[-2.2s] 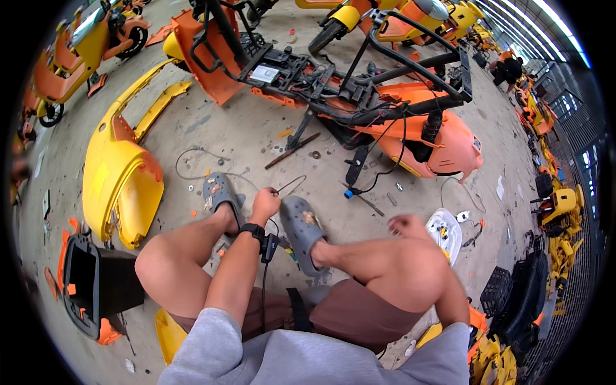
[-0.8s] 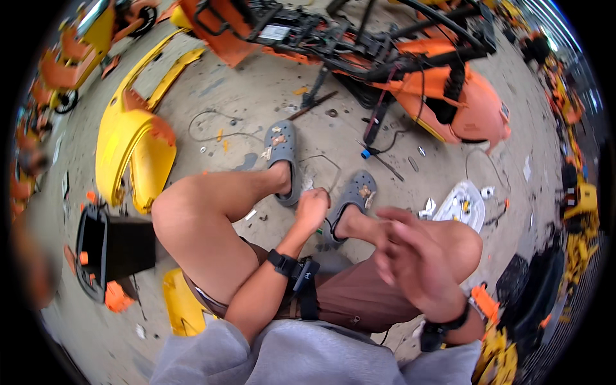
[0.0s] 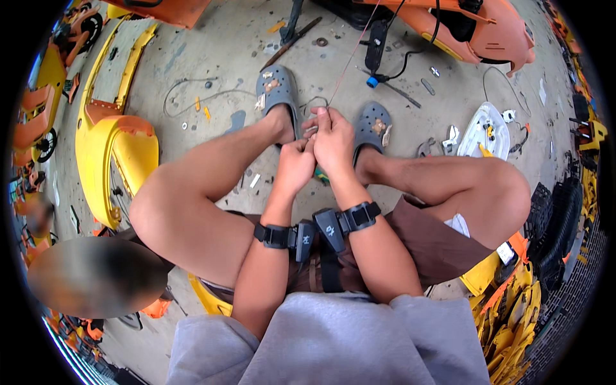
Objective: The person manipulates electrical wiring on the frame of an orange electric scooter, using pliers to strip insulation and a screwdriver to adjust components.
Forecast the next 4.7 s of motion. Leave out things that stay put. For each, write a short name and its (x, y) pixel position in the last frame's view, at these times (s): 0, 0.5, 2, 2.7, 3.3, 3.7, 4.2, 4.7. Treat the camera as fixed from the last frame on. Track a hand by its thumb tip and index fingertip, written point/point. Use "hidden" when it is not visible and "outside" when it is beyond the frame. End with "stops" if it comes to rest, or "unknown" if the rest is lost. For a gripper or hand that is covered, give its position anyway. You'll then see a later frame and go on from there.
black cable: (316, 99) (322, 107) (313, 128) (310, 174) (311, 180) (302, 179) (306, 169) (330, 114)
thin pink wire: (352, 54) (352, 67) (351, 55) (353, 54) (346, 84) (350, 56) (351, 55) (361, 48)
left hand: (313, 141)/(315, 155) (334, 120)/(331, 114) (323, 142)/(322, 149) (334, 122)/(333, 131) (333, 143)/(333, 146) (327, 141)/(326, 138) (311, 130)/(310, 130) (327, 146)/(326, 143)
right hand: (322, 111)/(313, 116) (328, 119)/(326, 119) (319, 119)/(316, 123) (323, 123)/(322, 128) (323, 138)/(322, 141) (313, 153)/(312, 153) (322, 137)/(319, 133) (333, 120)/(326, 122)

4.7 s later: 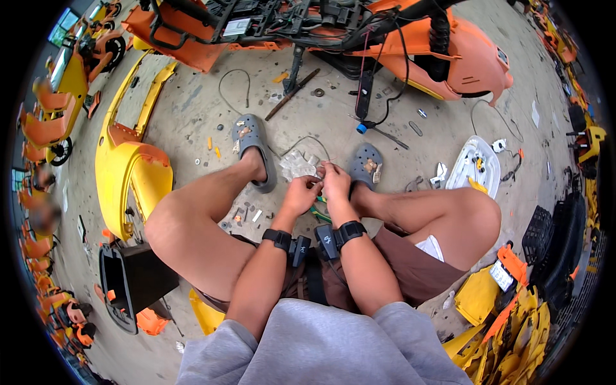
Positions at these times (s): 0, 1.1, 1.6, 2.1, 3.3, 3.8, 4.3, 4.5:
black cable: (324, 156) (314, 170) (283, 157) (275, 191) (286, 179) (296, 178) (282, 191) (282, 200)
thin pink wire: (351, 96) (352, 82) (335, 79) (337, 87) (348, 85) (343, 103) (334, 94) (336, 95)
left hand: (321, 184)/(321, 182) (313, 182)/(310, 183) (279, 154)/(275, 151) (292, 166)/(291, 168) (289, 168)/(289, 169) (296, 161)/(295, 162) (279, 161)/(284, 167) (281, 165)/(285, 169)
right hand: (327, 162)/(321, 163) (324, 139)/(315, 141) (287, 152)/(280, 159) (286, 167)/(284, 167) (279, 180)/(284, 173) (287, 180)/(286, 175) (287, 153)/(282, 155) (285, 154)/(281, 155)

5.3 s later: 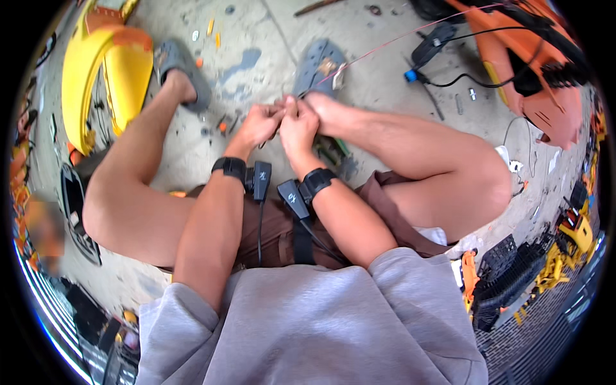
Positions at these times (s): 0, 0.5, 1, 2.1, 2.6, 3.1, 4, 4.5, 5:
black cable: (279, 123) (293, 114) (271, 87) (295, 146) (278, 129) (254, 98) (211, 98) (199, 140) (163, 196)
thin pink wire: (409, 34) (409, 32) (412, 17) (414, 21) (412, 22) (415, 12) (364, 5) (355, 23) (279, 92)
left hand: (284, 108)/(285, 115) (304, 97)/(298, 91) (280, 70)/(272, 87) (311, 91)/(299, 114) (278, 87)/(273, 111) (237, 60)/(245, 72) (147, 66)/(159, 101) (141, 102)/(157, 150) (84, 149)/(123, 209)
right hand: (290, 98)/(284, 98) (270, 117)/(270, 118) (279, 110)/(274, 101) (358, 41)/(338, 50) (288, 80)/(272, 86) (325, 67)/(309, 71) (311, 54)/(295, 37) (331, 42)/(272, 34) (431, 44)/(377, 19)

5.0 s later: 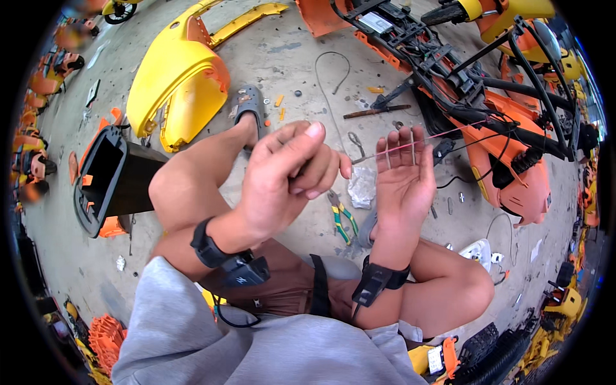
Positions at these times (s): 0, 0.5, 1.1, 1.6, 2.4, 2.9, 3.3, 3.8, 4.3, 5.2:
black cable: (354, 162) (349, 173) (325, 177) (272, 203) (315, 164) (316, 166) (315, 175) (300, 168) (316, 192) (295, 210)
thin pink wire: (424, 140) (433, 142) (427, 141) (430, 142) (437, 135) (429, 129) (417, 140) (417, 137) (430, 151) (418, 159)
left hand: (311, 120)/(296, 165) (306, 136)/(296, 178) (267, 144)/(270, 181) (202, 159)/(214, 197) (341, 173)/(331, 133) (328, 177)/(317, 181) (330, 182)/(318, 177) (310, 174)/(294, 185) (318, 205)/(306, 221) (259, 234)/(254, 236)
right hand: (436, 147)/(414, 133) (424, 147)/(415, 136) (423, 143)/(413, 133) (421, 141)/(409, 132) (416, 142)/(401, 129) (398, 133)/(372, 128) (388, 147)/(347, 146) (364, 173)/(335, 180) (335, 181)/(296, 177) (286, 213)/(253, 215)

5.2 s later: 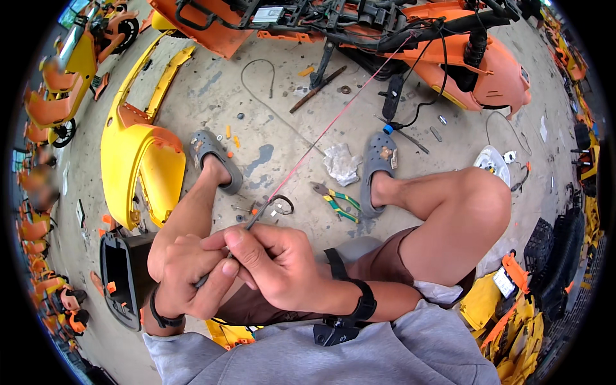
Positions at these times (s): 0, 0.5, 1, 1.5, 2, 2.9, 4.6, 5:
black cable: (245, 229) (220, 259) (240, 251) (272, 239) (298, 223) (288, 227) (242, 250) (272, 254)
thin pink wire: (337, 117) (316, 135) (328, 117) (340, 128) (372, 115) (318, 149) (336, 122) (341, 145)
left hand: (225, 264)/(228, 266) (209, 301)/(208, 300) (213, 324)/(212, 339) (251, 354)/(241, 342) (306, 222)/(329, 214) (280, 250)/(287, 250) (236, 272)/(254, 283) (252, 295)/(270, 261)
right hand: (230, 238)/(214, 251) (208, 279)/(203, 287) (254, 234)/(204, 255) (307, 271)/(259, 311) (253, 255)/(244, 243) (253, 266)/(241, 244) (240, 254)/(200, 247) (251, 278)/(210, 284)

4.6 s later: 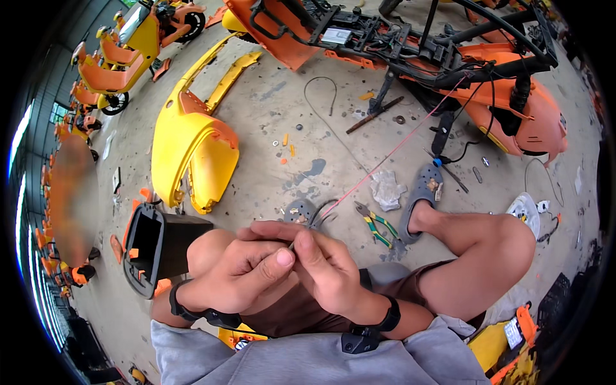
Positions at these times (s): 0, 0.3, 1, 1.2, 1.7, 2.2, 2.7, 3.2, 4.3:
black cable: (298, 239) (325, 247) (227, 286) (241, 277) (305, 258) (303, 244) (307, 270) (229, 297) (294, 274)
thin pink wire: (399, 146) (402, 165) (367, 167) (361, 167) (402, 182) (397, 165) (389, 177) (346, 201) (373, 190)
left hand: (290, 255)/(298, 271) (296, 280)/(319, 255) (204, 310)/(212, 293) (193, 311)/(205, 313) (263, 291)/(268, 229) (270, 295)/(299, 254) (307, 306)/(308, 278) (219, 331)/(224, 302) (260, 286)/(274, 311)
right hand: (298, 240)/(260, 228) (303, 262)/(260, 262) (212, 305)/(186, 304) (223, 305)/(203, 293) (284, 283)/(247, 296) (287, 269)/(267, 290) (272, 289)/(268, 278) (212, 328)/(195, 309) (290, 290)/(248, 261)

